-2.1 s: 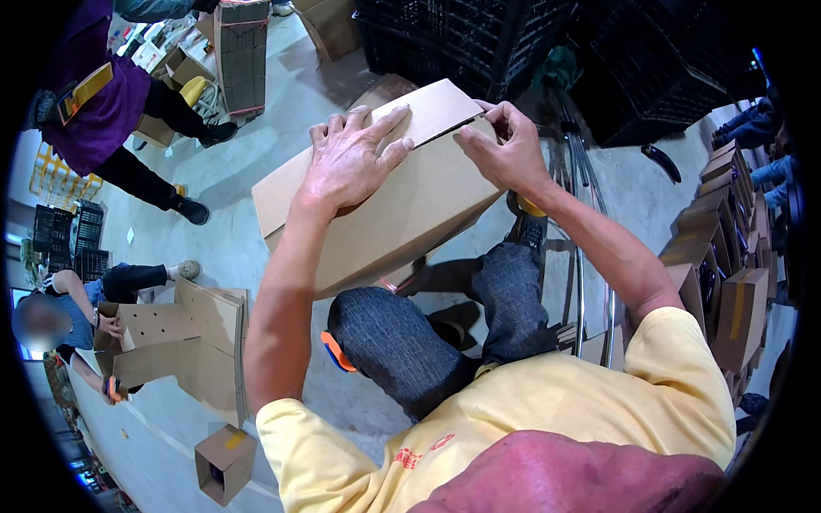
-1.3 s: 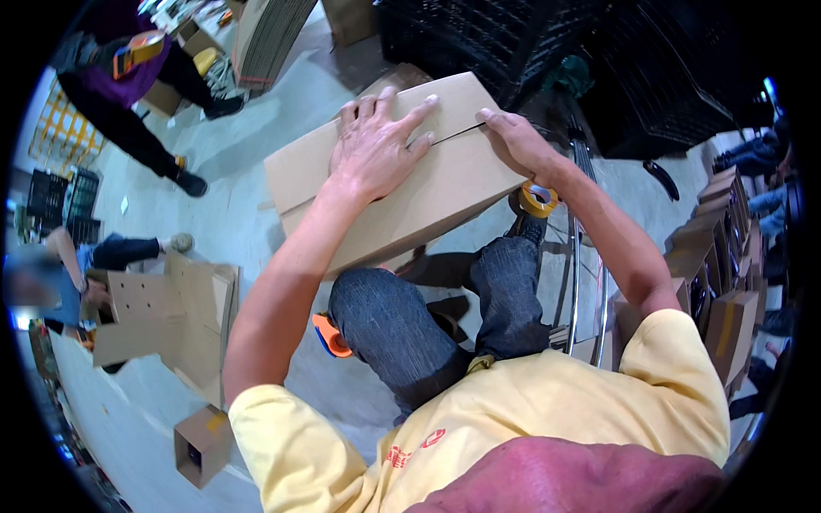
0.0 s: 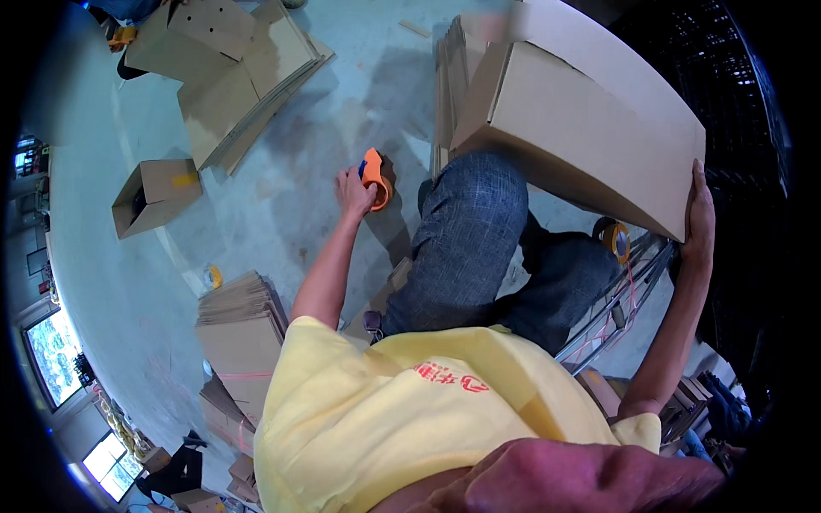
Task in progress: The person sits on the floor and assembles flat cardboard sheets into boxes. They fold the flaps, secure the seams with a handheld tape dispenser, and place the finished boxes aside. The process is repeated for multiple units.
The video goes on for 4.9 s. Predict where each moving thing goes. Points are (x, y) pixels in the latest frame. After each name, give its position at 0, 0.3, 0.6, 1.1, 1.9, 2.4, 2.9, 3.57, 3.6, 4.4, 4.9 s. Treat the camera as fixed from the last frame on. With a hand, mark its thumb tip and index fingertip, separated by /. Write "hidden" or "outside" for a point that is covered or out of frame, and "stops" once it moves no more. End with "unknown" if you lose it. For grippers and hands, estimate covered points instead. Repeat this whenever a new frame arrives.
brown cardboard box: (584, 122) (576, 106) (565, 104) (561, 107) (602, 134) (611, 138) (611, 138) (617, 142) (617, 143) (564, 107) (579, 117)
orange and blue tape dispenser: (375, 180) (369, 167) (314, 71) (718, 135) (709, 135) (714, 140) (729, 168) (721, 166) (721, 167) (733, 189) (713, 161)
left hand: (370, 183)/(358, 164) (365, 174)/(363, 160) (315, 84)/(321, 66) (670, 141)/(667, 67) (646, 116)/(650, 58) (654, 125)/(656, 61) (660, 131)/(695, 82) (650, 115)/(685, 100) (650, 117)/(685, 101) (663, 130)/(689, 108) (651, 124)/(678, 104)
right hand: (695, 161)/(678, 169) (688, 143)/(667, 150) (673, 136)/(654, 138) (664, 120)/(642, 119) (710, 120)/(664, 111) (714, 118)/(680, 134) (695, 109)/(673, 109) (708, 158)/(692, 156) (705, 158)/(689, 155) (618, 124)/(606, 121) (653, 127)/(642, 109)

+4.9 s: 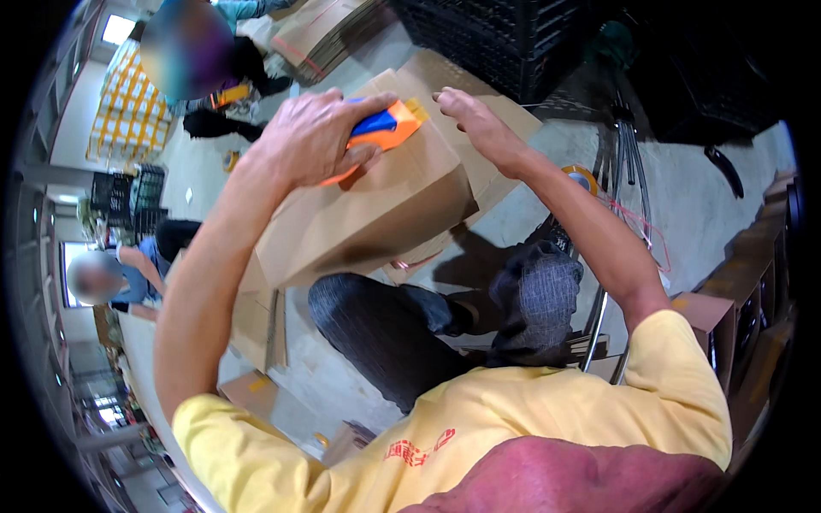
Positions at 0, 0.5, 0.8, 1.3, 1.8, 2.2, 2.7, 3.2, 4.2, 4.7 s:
brown cardboard box: (369, 190) (348, 188) (355, 186) (356, 186) (361, 170) (381, 158) (393, 163) (352, 173) (373, 171) (355, 168)
orange and blue tape dispenser: (372, 135) (308, 172) (299, 173) (224, 263) (279, 246) (314, 248) (330, 269) (355, 301) stops
left hand: (378, 150)/(389, 95) (320, 175)/(342, 123) (319, 165)/(344, 121) (235, 262)/(247, 215) (319, 244)/(283, 214) (342, 252)/(326, 221) (345, 272)/(351, 263) (321, 266)/(305, 260) (351, 212)/(372, 211) (301, 210)/(295, 195)
right hand: (434, 112)/(440, 97) (417, 134)/(417, 119) (395, 102)/(411, 105) (418, 88)/(427, 94) (440, 68)/(445, 79) (463, 51)/(465, 62) (470, 47)/(472, 60) (432, 70)/(441, 78) (503, 44)/(496, 58) (469, 54)/outside

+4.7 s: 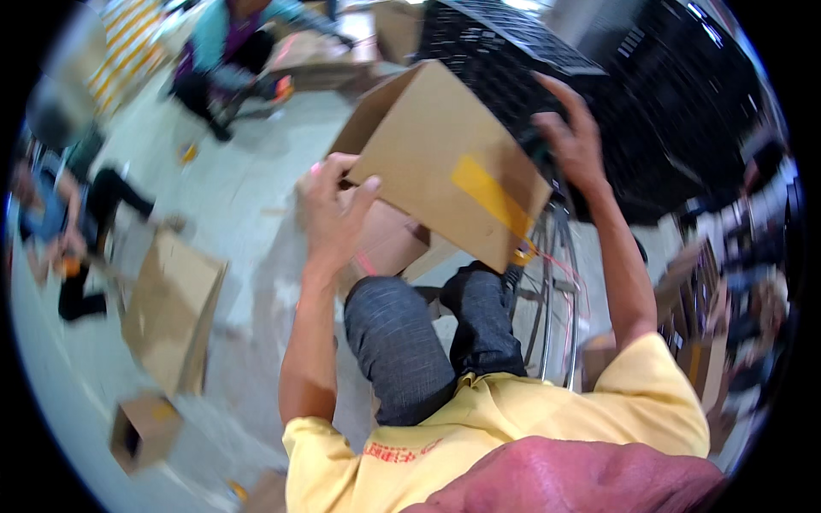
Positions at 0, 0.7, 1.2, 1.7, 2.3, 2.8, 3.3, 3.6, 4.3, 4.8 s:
brown cardboard box: (439, 160) (677, 211) (761, 353) (753, 300) (728, 230) stops
flat cardboard sheet: hidden (416, 194) (416, 194) (416, 194) (383, 200) (388, 201) (427, 207) (433, 200) (472, 112) (406, 90)
left hand: (367, 182)/(364, 167) (450, 220)/(456, 202) (452, 224)/(459, 211) (319, 271)/(303, 262) (380, 264)/(346, 257) (339, 264)/(337, 270) (368, 269)/(346, 264) (377, 270)/(350, 262) (375, 228)/(356, 223) (330, 214)/(332, 210)
right hand: (536, 117)/(542, 82) (683, 230)/(694, 221) (711, 332)/(725, 344) (510, 253)/(519, 240) (487, 184)/(505, 175) (505, 215)/(518, 221) (524, 202)/(534, 211) (539, 209)/(551, 205) (625, 126)/(635, 109) (577, 84)/(574, 83)

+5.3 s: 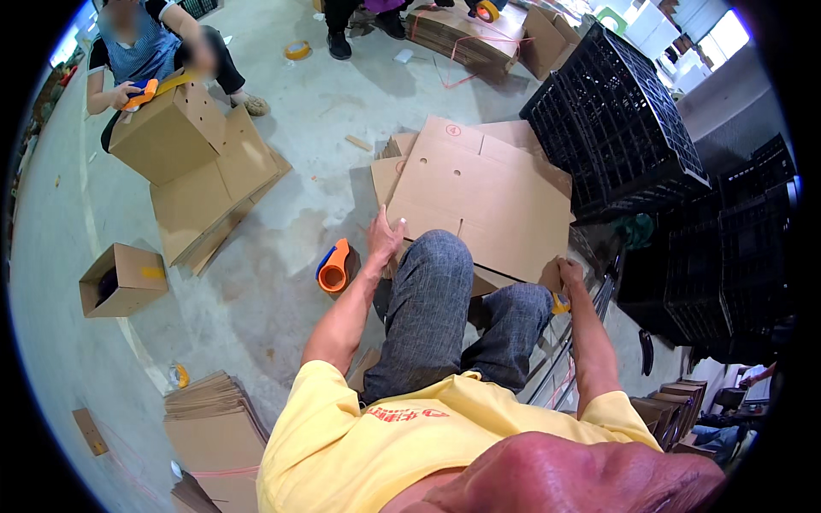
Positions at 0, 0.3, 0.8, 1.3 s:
flat cardboard sheet: (481, 199) (509, 191) (508, 182) (518, 204)
left hand: (404, 221)/(388, 205) (409, 209)/(398, 217) (386, 100)/(385, 112) (398, 88)/(370, 86)
right hand: (559, 256)/(558, 260) (595, 252)/(590, 260) (642, 232)/(625, 207) (646, 250)/(630, 254)

